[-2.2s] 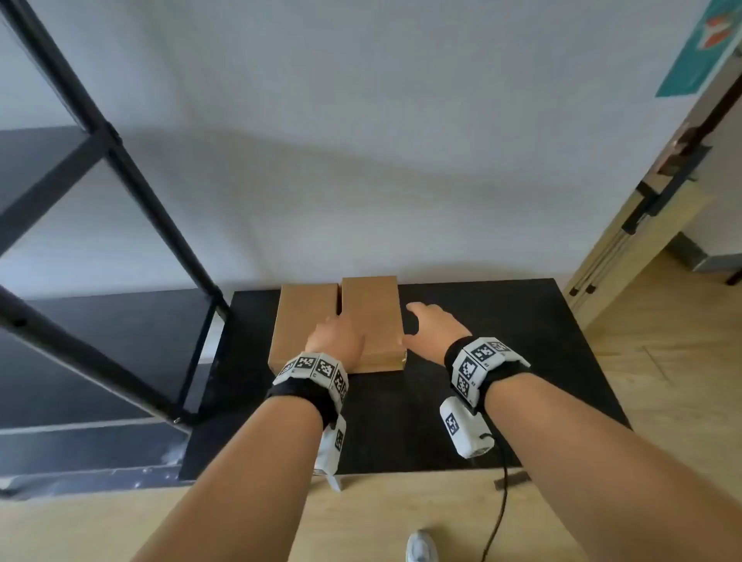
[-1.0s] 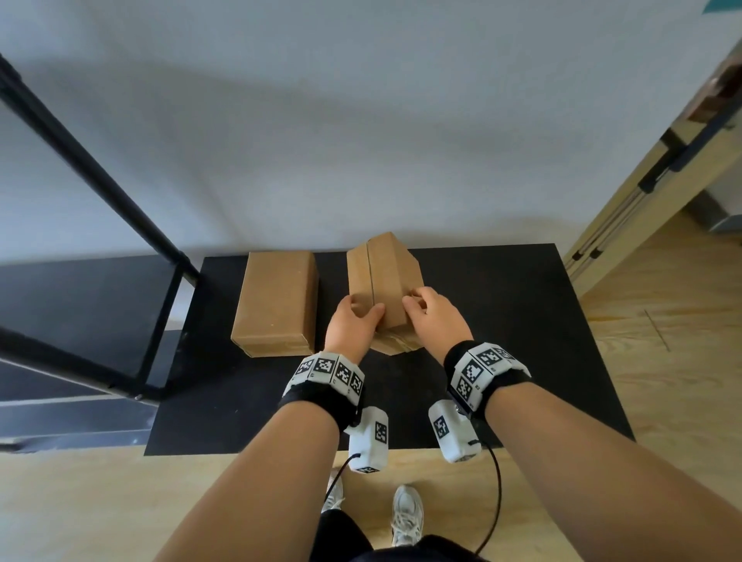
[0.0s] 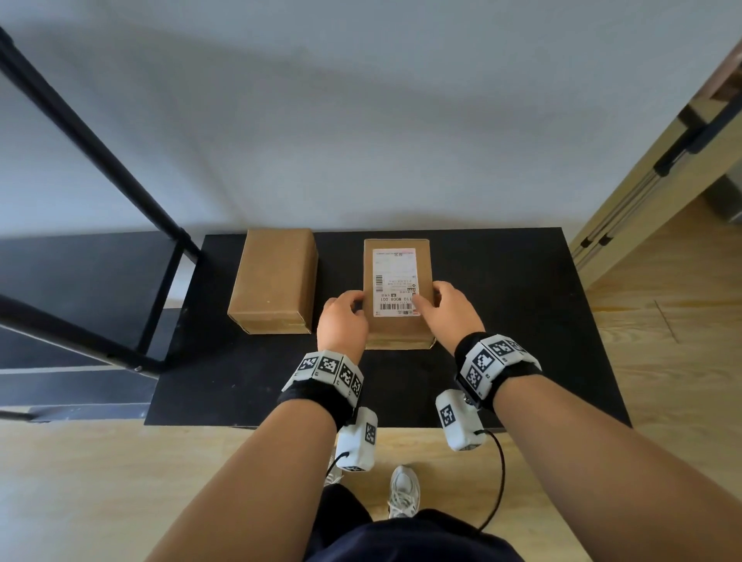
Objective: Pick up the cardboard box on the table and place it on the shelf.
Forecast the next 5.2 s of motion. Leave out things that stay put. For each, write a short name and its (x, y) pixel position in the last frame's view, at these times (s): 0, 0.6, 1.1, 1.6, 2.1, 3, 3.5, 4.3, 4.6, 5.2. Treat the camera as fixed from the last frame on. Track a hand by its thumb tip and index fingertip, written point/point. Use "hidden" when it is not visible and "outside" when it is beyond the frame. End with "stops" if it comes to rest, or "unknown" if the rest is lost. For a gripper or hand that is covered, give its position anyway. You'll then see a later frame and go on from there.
brown cardboard box with shipping label: (398, 292) (400, 317) (392, 321) (388, 308) (389, 256) (395, 73) (393, 44) (385, 78) (382, 91) (328, 134)
left hand: (355, 308)/(361, 290) (368, 294)/(371, 258) (357, 295)/(349, 289) (343, 310)/(340, 311) (355, 252)/(344, 256) (326, 108)/(311, 81) (321, 125)/(293, 77) (310, 105)/(279, 70) (309, 96)/(305, 91) (261, 150)/(250, 134)
right hand: (412, 295)/(426, 286) (426, 296)/(403, 270) (430, 291)/(443, 260) (408, 308)/(416, 311) (414, 252)/(415, 250) (453, 92)/(456, 48) (455, 94)/(471, 35) (449, 90)/(455, 59) (450, 90)/(448, 72) (386, 133)/(359, 118)

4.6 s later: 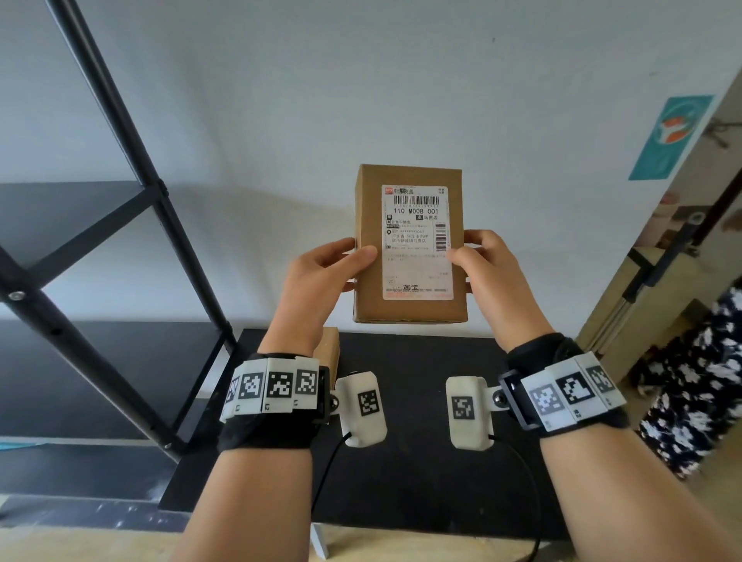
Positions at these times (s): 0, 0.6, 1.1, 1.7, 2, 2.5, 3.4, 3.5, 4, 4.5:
brown cardboard box with shipping label: (410, 243) (376, 265) (192, 352) outside outside outside outside outside outside outside
left hand: (370, 246)/(363, 240) (336, 272)/(325, 261) (128, 366)/(131, 345) outside outside outside outside outside outside outside
right hand: (452, 246)/(450, 235) (413, 267)/(396, 258) (224, 337)/(242, 317) outside outside outside outside outside outside outside

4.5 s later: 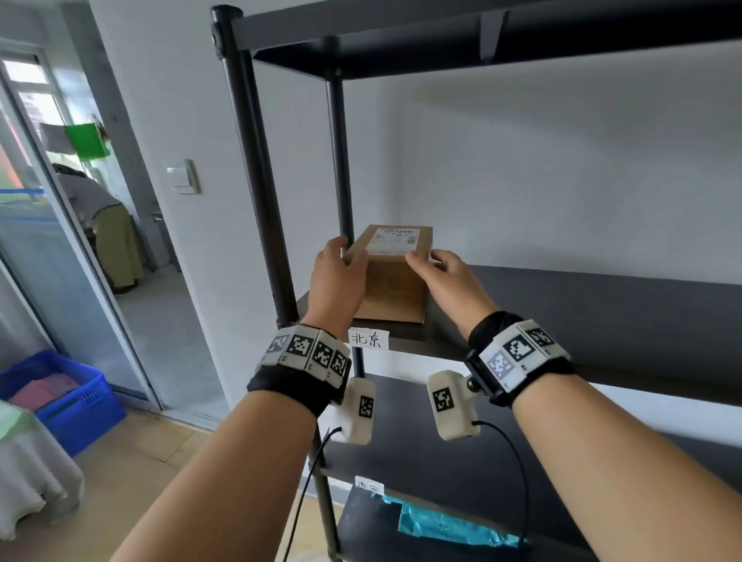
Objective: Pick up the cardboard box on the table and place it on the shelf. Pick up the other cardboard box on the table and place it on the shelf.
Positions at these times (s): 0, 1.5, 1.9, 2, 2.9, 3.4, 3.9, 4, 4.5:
left hand: (359, 246)/(344, 233) outside outside outside outside outside outside outside outside

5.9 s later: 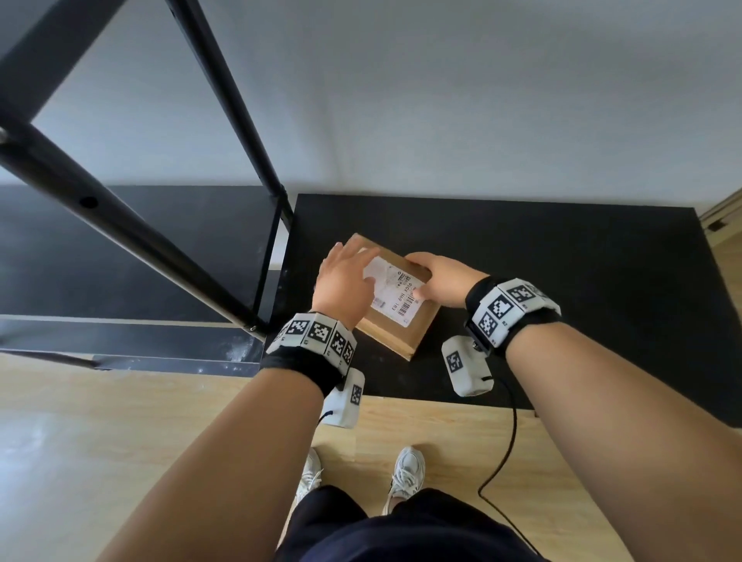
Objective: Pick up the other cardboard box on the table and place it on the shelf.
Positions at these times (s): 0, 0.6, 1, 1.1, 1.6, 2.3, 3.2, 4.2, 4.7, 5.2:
brown cardboard box with shipping label: (392, 295) (380, 293) (391, 292) (391, 292) (393, 270) (407, 64) outside (421, 31) (394, 90) (305, 181)
left hand: (366, 274)/(376, 243) (358, 280)/(335, 272) (369, 291)/(348, 296) (371, 291)/(348, 295) (369, 270)/(353, 268) (326, 82)/(324, 67) (338, 69)/(322, 12) (317, 25)/(324, 24) (308, 89)/(311, 90) (207, 185)/(220, 177)
right hand: (415, 291)/(408, 256) (415, 266)/(435, 236) (416, 285)/(435, 275) (413, 288)/(420, 292) (421, 271)/(411, 282) (447, 98)/(445, 79) (479, 72)/(505, 4) (494, 44)/(496, 41) (450, 80)/(446, 86) (349, 148)/(390, 168)

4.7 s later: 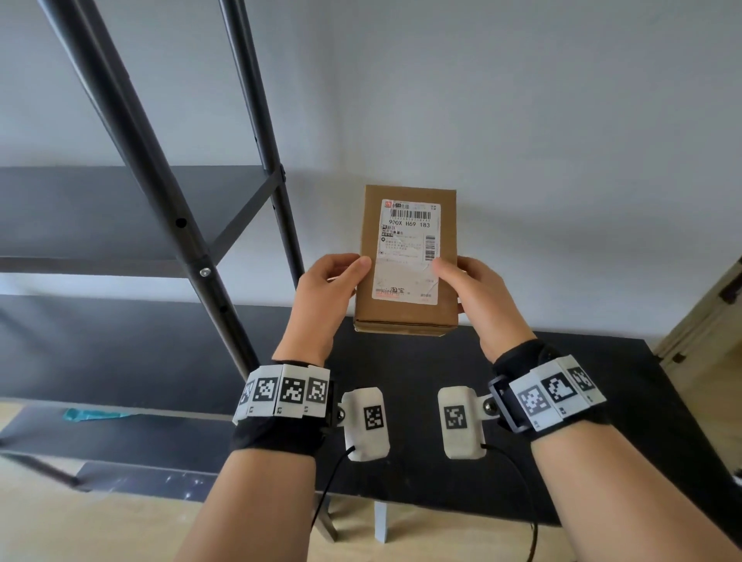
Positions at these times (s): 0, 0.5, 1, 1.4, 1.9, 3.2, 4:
brown cardboard box with shipping label: (407, 260) (360, 302) (199, 446) outside outside outside outside
left hand: (363, 258)/(361, 256) (310, 302)/(310, 298) (116, 453)/(137, 435) outside outside outside outside
right hand: (436, 257)/(435, 258) (385, 287)/(404, 298) (220, 427)/(272, 416) outside/(20, 503) outside outside outside

